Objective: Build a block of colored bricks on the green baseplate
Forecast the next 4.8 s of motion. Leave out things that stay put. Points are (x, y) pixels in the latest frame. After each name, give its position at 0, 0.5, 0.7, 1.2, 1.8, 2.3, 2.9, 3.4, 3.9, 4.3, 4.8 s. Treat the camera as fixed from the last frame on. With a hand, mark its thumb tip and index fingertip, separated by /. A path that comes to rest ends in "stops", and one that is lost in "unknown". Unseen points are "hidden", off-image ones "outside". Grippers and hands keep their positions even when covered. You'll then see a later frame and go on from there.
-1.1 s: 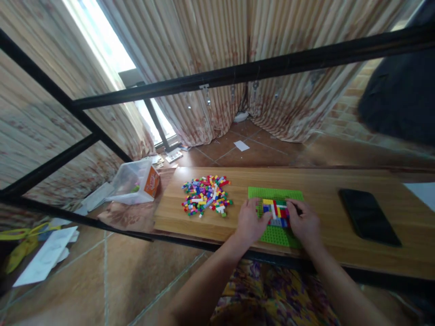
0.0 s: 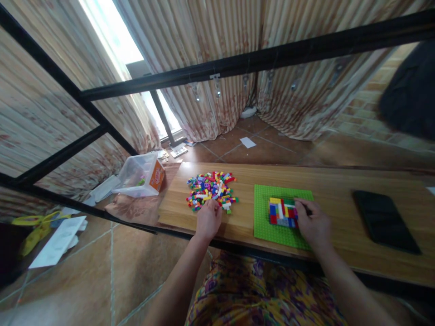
left hand: (218, 208)/(220, 210) (237, 213)/(238, 213) (243, 214)/(243, 215) (238, 206)/(243, 208) (243, 211)/(246, 209) (227, 205)/(230, 203) (225, 207)/(224, 202) (231, 209)/(236, 209) (240, 216)/(240, 219) (241, 217)/(237, 223) (234, 215)/(231, 220)
right hand: (298, 204)/(293, 202) (298, 203)/(292, 201) (298, 202)/(292, 201) (298, 202)/(292, 201) (298, 203)/(293, 201) (298, 203)/(293, 202) (297, 204)/(293, 202) (256, 205)/(252, 202) (240, 212)/(237, 217) (239, 212)/(236, 220) (235, 207)/(235, 212)

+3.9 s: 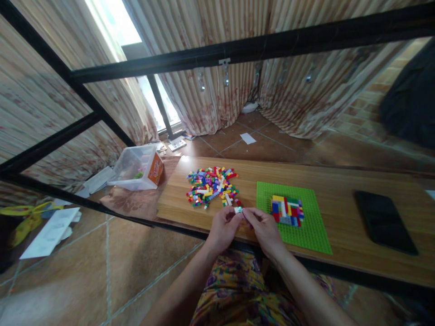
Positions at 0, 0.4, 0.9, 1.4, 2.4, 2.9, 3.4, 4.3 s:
white brick: (237, 210) (235, 211) (229, 210) (234, 212) (224, 211) (216, 207) stops
left hand: (243, 213)/(242, 216) (244, 214)/(240, 220) (236, 212)/(232, 217) (241, 214)/(237, 222) (229, 214)/(227, 212) (218, 211)/(218, 206) (222, 208)/(222, 203) (229, 211)/(227, 224)
right hand: (243, 209)/(240, 215) (242, 209)/(238, 217) (237, 204)/(236, 208) (237, 209)/(233, 215) (241, 201)/(236, 202) (225, 207)/(223, 201) (230, 199)/(227, 202) (236, 208)/(235, 212)

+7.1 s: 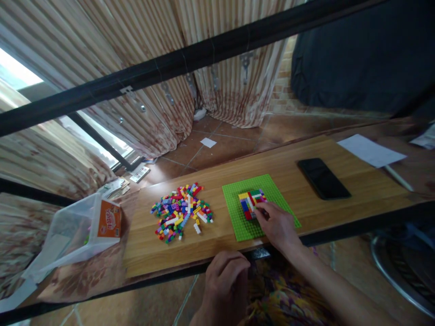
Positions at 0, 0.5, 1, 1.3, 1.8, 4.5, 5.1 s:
left hand: (242, 268)/(252, 269) (226, 252)/(233, 253) (194, 229)/(188, 224) (197, 231)/(192, 224) (200, 234)/(197, 228) (170, 219)/(173, 214) (233, 214)/(237, 213)
right hand: (256, 208)/(254, 209) (266, 205)/(264, 201) (254, 201)/(259, 191) (254, 202)/(258, 192) (283, 197)/(286, 189) unknown

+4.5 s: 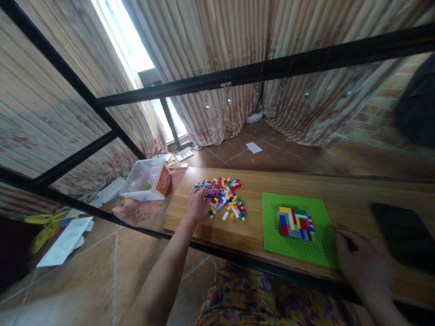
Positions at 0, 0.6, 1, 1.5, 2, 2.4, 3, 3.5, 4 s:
blue brick: hidden (269, 219) hidden hidden hidden hidden (287, 212) stops
left hand: (206, 199)/(210, 195) (269, 220)/(273, 220) (283, 218)/(289, 219) (284, 222)/(291, 221) (284, 220)/(292, 220) (286, 221)/(289, 221) (261, 217)/(267, 211) (217, 224)/(220, 219) (232, 219)/(232, 216)

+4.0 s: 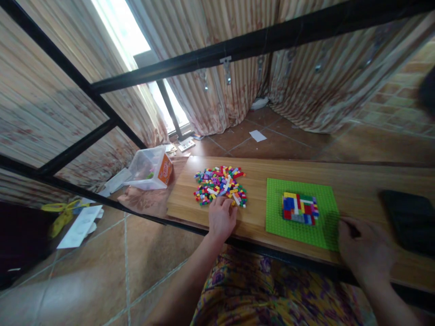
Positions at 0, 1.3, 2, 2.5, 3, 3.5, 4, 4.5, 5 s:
left hand: (233, 207)/(234, 204) (280, 195)/(280, 200) (288, 207)/(284, 209) (292, 207)/(288, 212) (289, 204)/(288, 203) (291, 203)/(289, 206) (232, 205)/(238, 204) (241, 196)/(243, 196) (295, 211)/(292, 214)

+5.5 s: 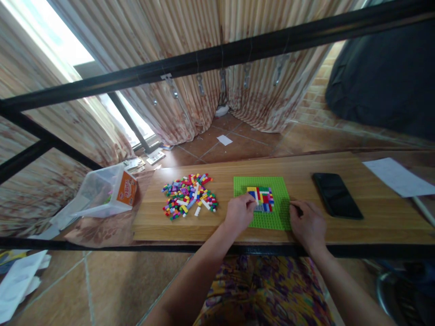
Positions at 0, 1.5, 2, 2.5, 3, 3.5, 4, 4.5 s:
left hand: (255, 204)/(257, 207) (235, 207)/(236, 213) (192, 219)/(195, 218) (187, 215)/(189, 208) (190, 206)/(189, 207) (189, 208)/(190, 207) (194, 204)/(194, 198) (202, 209)/(209, 205)

